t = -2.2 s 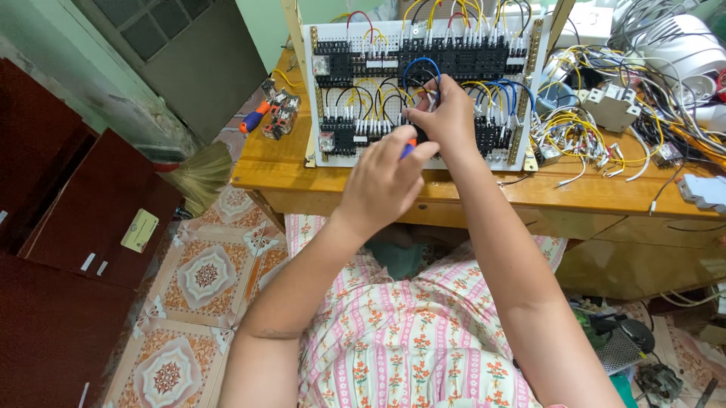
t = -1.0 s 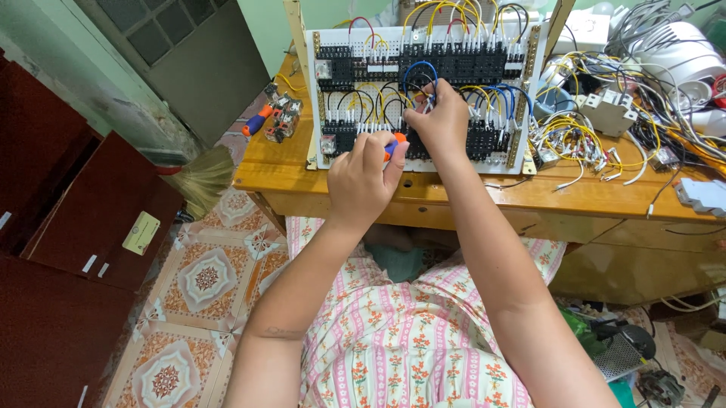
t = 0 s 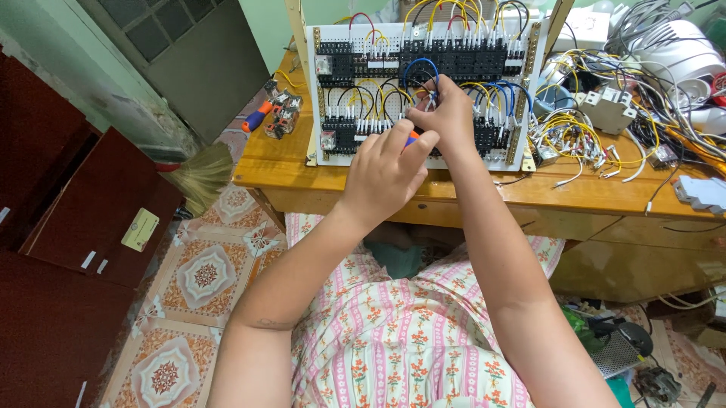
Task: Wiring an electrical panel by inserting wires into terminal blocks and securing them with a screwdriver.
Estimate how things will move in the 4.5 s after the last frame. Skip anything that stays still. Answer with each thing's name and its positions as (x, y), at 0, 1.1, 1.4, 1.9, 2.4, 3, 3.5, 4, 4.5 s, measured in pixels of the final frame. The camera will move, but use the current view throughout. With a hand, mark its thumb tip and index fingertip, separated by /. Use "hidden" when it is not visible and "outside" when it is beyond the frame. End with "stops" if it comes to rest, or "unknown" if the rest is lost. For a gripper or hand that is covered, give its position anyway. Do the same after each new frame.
orange and blue screwdriver: (411, 139) (416, 144) (357, 126) (341, 210) (375, 266) (354, 265) (352, 241) (362, 249) (364, 196)
wooden desk drawer: (437, 214) (437, 214) (437, 214) (437, 214) (437, 214) (421, 236) (429, 249) (433, 246) (442, 254)
left hand: (423, 154)/(431, 141) (429, 164)/(434, 150) (335, 119)/(334, 119) (312, 203)/(322, 202) (355, 251)/(364, 251) (322, 242)/(333, 242) (334, 240)/(331, 231) (351, 258)/(342, 244) (361, 184)/(356, 170)
right hand: (412, 112)/(421, 95) (413, 100)/(422, 83) (406, 105)/(422, 74) (460, 101)/(471, 80) (420, 252)/(421, 246) (423, 272)/(430, 265) (472, 309)/(461, 304) (467, 294)/(477, 280) (532, 112)/(537, 113)

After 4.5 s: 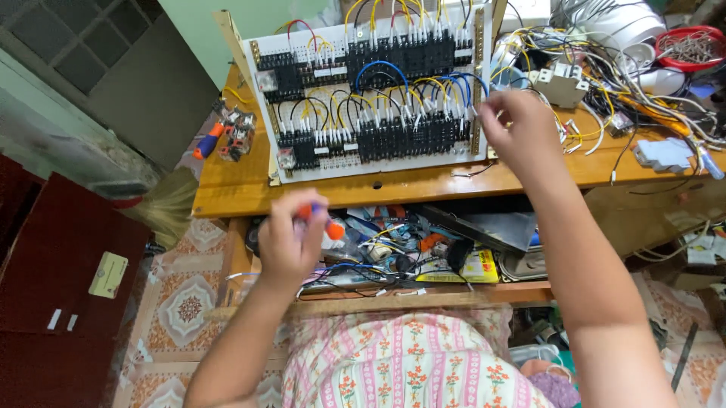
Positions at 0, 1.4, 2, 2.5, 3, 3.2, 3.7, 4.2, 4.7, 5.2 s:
orange and blue screwdriver: (329, 226) (356, 129) (421, 134) (446, 146) (459, 145) (451, 137) (446, 146) (442, 141) (418, 128) (415, 123)
short blue jumper wire: (476, 78) (476, 78) (462, 93) (461, 95) (463, 92) (465, 90) (463, 99) (465, 87) (408, 226) hidden
left hand: (324, 214)/(316, 200) (369, 135)/(362, 115) (427, 140)/(426, 126) (448, 147)/(453, 136) (465, 148)/(481, 131) (455, 138)/(458, 146) (457, 162)/(474, 130) (447, 149)/(464, 125) (419, 136)/(422, 109) (415, 130)/(411, 98)
right hand: (479, 110)/(483, 110) (450, 116)/(448, 116) (468, 113)/(462, 106) (446, 126)/(446, 119) (448, 116)/(446, 122) (449, 117)/(446, 125) (443, 121)/(442, 120) (447, 105)/(450, 105) (436, 238)/(434, 238) (434, 226)/(421, 221)

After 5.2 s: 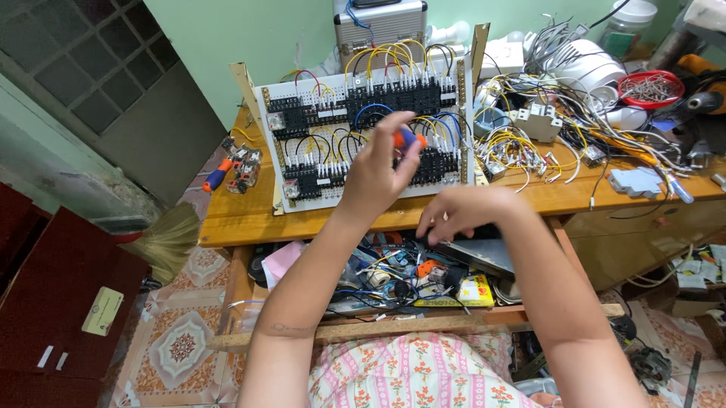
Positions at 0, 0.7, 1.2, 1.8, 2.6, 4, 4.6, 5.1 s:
orange and blue screwdriver: (415, 141) (414, 137) (412, 141) (444, 167) (421, 151) (457, 177) (433, 151) (437, 154)
left hand: (415, 147)/(411, 117) (415, 144)/(413, 120) (428, 153)/(432, 138) (451, 180)/(465, 168) (430, 164)/(436, 157) (465, 184)/(486, 172) (441, 161)/(460, 147) (463, 170)/(460, 158)
right hand: (432, 241)/(420, 236) (448, 155)/(443, 148) (433, 137)/(436, 133) (434, 143)/(429, 137) stops

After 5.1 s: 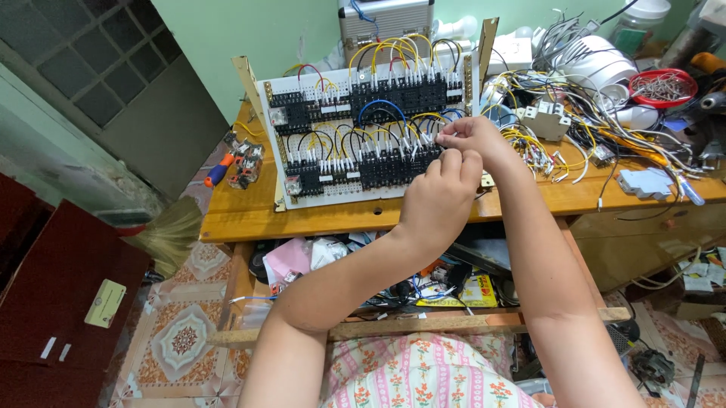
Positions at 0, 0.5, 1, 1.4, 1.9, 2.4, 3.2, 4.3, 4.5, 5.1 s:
orange and blue screwdriver: (444, 153) (447, 156) (451, 159) (451, 160) (353, 167) (401, 138) hidden hidden (442, 154) hidden
left hand: (469, 170)/(467, 158) (472, 182)/(469, 164) (475, 176)/(467, 160) (466, 176)/(460, 167) (329, 123)/(336, 132) (402, 118)/(395, 125) (444, 146)/(444, 143) (455, 157)/(451, 145) (459, 168)/(473, 138) (460, 169)/(454, 160)
right hand: (437, 142)/(435, 138) (438, 141)/(437, 138) (439, 141)/(439, 138) (433, 141)/(436, 141) (430, 247)/(421, 252) (444, 150)/(440, 144) (437, 137)/(434, 140) (432, 138)/(434, 140) stops

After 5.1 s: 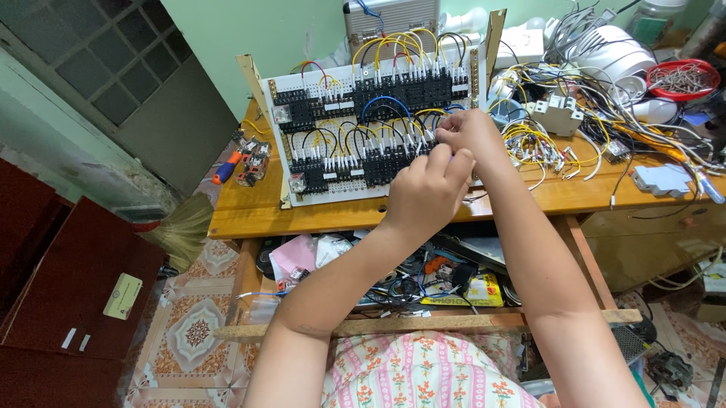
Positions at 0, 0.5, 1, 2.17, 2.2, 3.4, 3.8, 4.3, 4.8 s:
left hand: (463, 169)/(458, 159) (469, 164)/(449, 131) (440, 159)/(439, 144) (438, 148)/(435, 144) (438, 148)/(436, 144) (460, 161)/(441, 154) (451, 177)/(449, 152) (449, 187)/(455, 166) (448, 174)/(439, 158)

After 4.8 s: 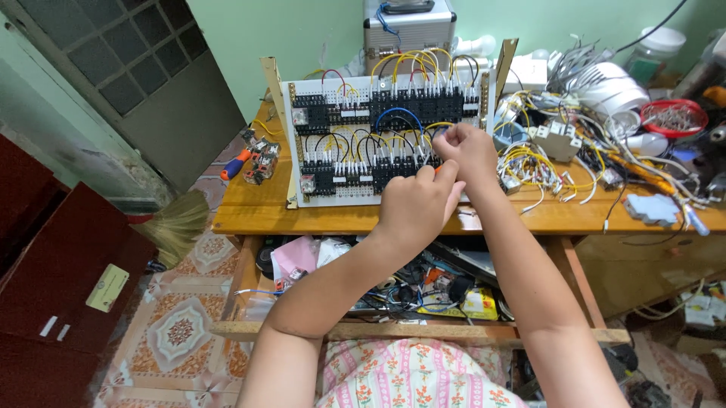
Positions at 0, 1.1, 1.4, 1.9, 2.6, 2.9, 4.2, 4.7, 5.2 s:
orange and blue screwdriver: hidden (329, 147) (357, 150) (374, 132) (423, 148) (421, 145) hidden hidden (436, 163)
left hand: (457, 185)/(449, 170) (317, 165)/(287, 154) (378, 159)/(368, 136) (394, 134)/(381, 106) (435, 150)/(436, 132) (429, 146)/(434, 132) (449, 164)/(437, 152) (463, 185)/(446, 165) (459, 172)/(443, 149)
right hand: (437, 141)/(442, 146) (426, 287)/(419, 278) (427, 254)/(416, 240) (433, 190)/(424, 177) (441, 157)/(438, 151) (442, 138)/(441, 133) (434, 147)/(440, 143) stops

